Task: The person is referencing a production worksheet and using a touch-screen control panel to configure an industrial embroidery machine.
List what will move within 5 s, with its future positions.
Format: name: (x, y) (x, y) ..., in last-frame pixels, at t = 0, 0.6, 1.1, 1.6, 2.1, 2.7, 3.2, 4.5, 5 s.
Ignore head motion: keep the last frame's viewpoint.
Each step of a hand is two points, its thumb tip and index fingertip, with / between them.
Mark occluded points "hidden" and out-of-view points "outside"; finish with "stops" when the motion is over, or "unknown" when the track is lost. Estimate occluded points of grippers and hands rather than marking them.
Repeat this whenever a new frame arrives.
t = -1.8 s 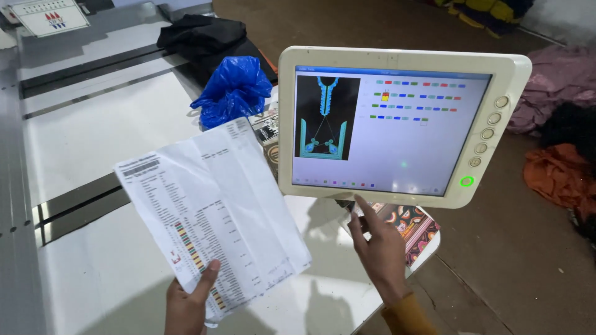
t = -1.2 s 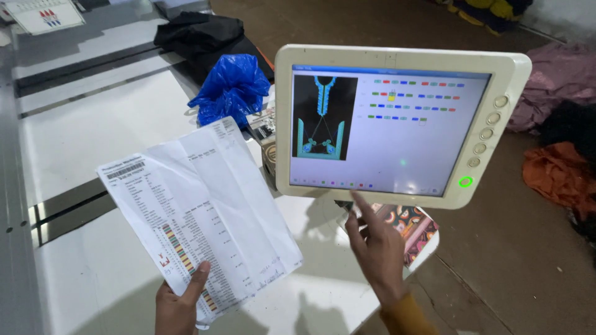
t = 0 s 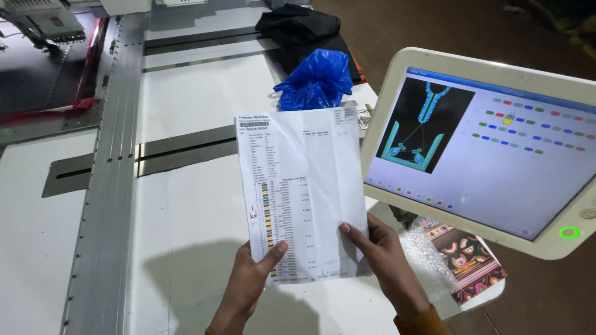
printed white production worksheet: (303, 195) (280, 190) (271, 187) (302, 192) (333, 189) (320, 181) (293, 170) (309, 181) (302, 193)
left hand: (286, 244)/(286, 231) (273, 240)/(270, 229) (266, 239)/(262, 229) (289, 241)/(284, 233) (314, 242)/(312, 228) (305, 241)/(304, 232) (289, 230)/(284, 218) (287, 239)/(287, 224) (283, 241)/(282, 224)
right hand: (346, 226)/(338, 217) (370, 222)/(370, 205) (366, 213)/(372, 182) (361, 227)/(352, 218) (378, 229)/(375, 221) (389, 230)/(385, 230) (439, 237)/(452, 211) (345, 219)/(343, 210) (341, 228)/(340, 219)

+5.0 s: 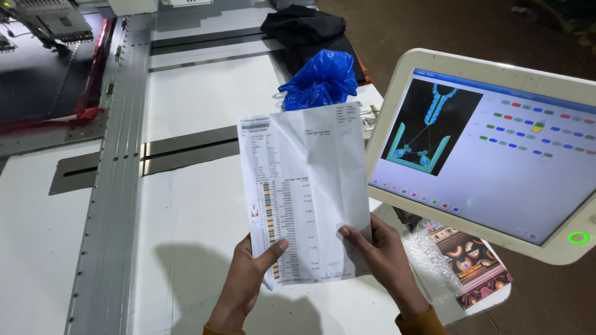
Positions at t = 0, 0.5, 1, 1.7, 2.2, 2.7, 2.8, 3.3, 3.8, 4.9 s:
printed white production worksheet: (305, 194) (296, 194) (284, 193) (277, 191) (302, 196) (305, 200) (300, 199) (300, 201) (311, 196) (289, 180)
left hand: (286, 241)/(285, 224) (281, 240)/(277, 228) (272, 237)/(268, 225) (268, 235)/(262, 224) (285, 241)/(281, 228) (285, 243)/(285, 229) (282, 242)/(283, 230) (287, 250)/(285, 236) (294, 246)/(291, 236) (284, 233)/(278, 224)
right hand: (344, 229)/(343, 220) (356, 230)/(352, 232) (407, 230)/(410, 211) (389, 217)/(398, 194) (353, 225)/(345, 220) (345, 230)/(341, 224) (341, 230)/(337, 223) (337, 232)/(338, 222) (377, 238)/(376, 233) (442, 237)/(451, 214)

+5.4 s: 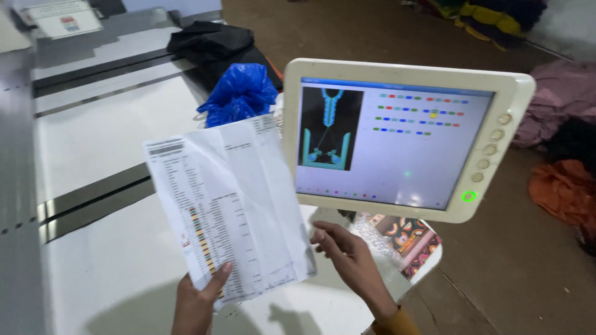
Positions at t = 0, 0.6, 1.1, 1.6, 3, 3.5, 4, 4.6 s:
printed white production worksheet: (230, 211) (233, 224) (231, 224) (223, 225) (208, 224) (253, 224) (257, 229) (247, 220)
left hand: (229, 266)/(225, 257) (211, 273)/(214, 257) (220, 278)/(221, 263) (222, 277)/(220, 270) (210, 276)/(207, 270) (240, 266)/(240, 254) (235, 267)/(236, 251) (245, 275)/(246, 266)
right hand: (322, 233)/(314, 225) (276, 253)/(276, 251) (275, 255)/(275, 251) (293, 249)/(294, 249) (283, 231)/(281, 218) (306, 239)/(304, 244) (300, 244)/(298, 234) (297, 234)/(297, 229)

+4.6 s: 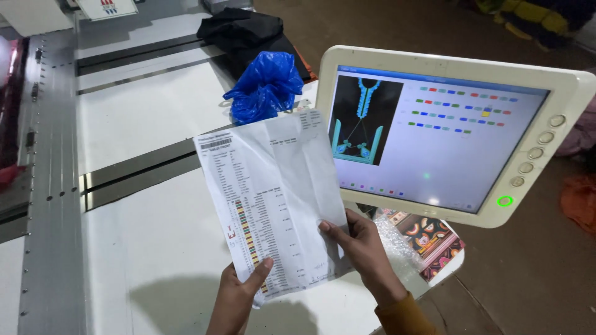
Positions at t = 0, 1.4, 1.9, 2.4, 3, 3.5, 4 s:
printed white production worksheet: (273, 206) (232, 183) (268, 197) (272, 209) (266, 221) (268, 216) (259, 208)
left hand: (269, 259)/(269, 250) (240, 246)/(235, 242) (259, 253)/(258, 245) (257, 258)/(258, 243) (248, 260)/(251, 248) (260, 262)/(259, 252) (253, 254)/(251, 247)
right hand: (323, 223)/(321, 219) (393, 227)/(399, 197) (326, 221)/(318, 219) (315, 227)/(312, 225) (306, 236)/(303, 227) (313, 233)/(311, 225) (340, 224)/(336, 222)

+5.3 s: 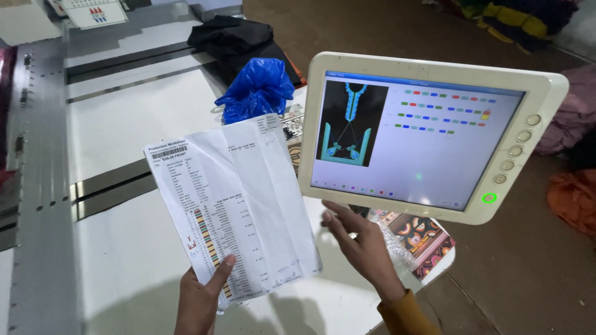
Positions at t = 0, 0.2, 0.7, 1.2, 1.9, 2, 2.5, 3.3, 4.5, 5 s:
printed white production worksheet: (233, 210) (253, 214) (279, 221) (266, 219) (265, 214) (264, 211) (249, 203) (256, 209) (257, 230) (259, 229)
left hand: (233, 259)/(226, 252) (246, 261)/(242, 255) (266, 263)/(265, 253) (255, 261)/(254, 251) (255, 260)/(251, 254) (253, 258)/(249, 254) (246, 250)/(240, 245) (251, 254)/(246, 248) (235, 257)/(240, 247) (237, 258)/(242, 247)
right hand: (327, 219)/(325, 199) (320, 224)/(314, 208) (326, 231)/(320, 230) (315, 233)/(309, 228) (315, 228)/(312, 230) (319, 228)/(315, 229) (368, 224)/(370, 207) (351, 225)/(341, 219) (302, 233)/(295, 231) (300, 237)/(297, 230)

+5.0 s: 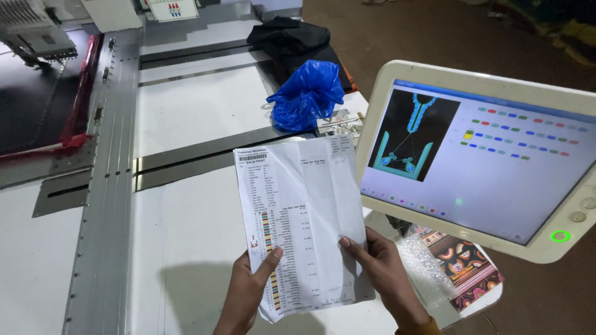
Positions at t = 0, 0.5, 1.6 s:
printed white production worksheet: (304, 226) (317, 226) (274, 204)
left hand: (282, 250)/(285, 241) (300, 258)/(296, 253) (270, 246)/(263, 246)
right hand: (344, 241)/(339, 233) (361, 239)/(356, 234) (376, 223)/(379, 201)

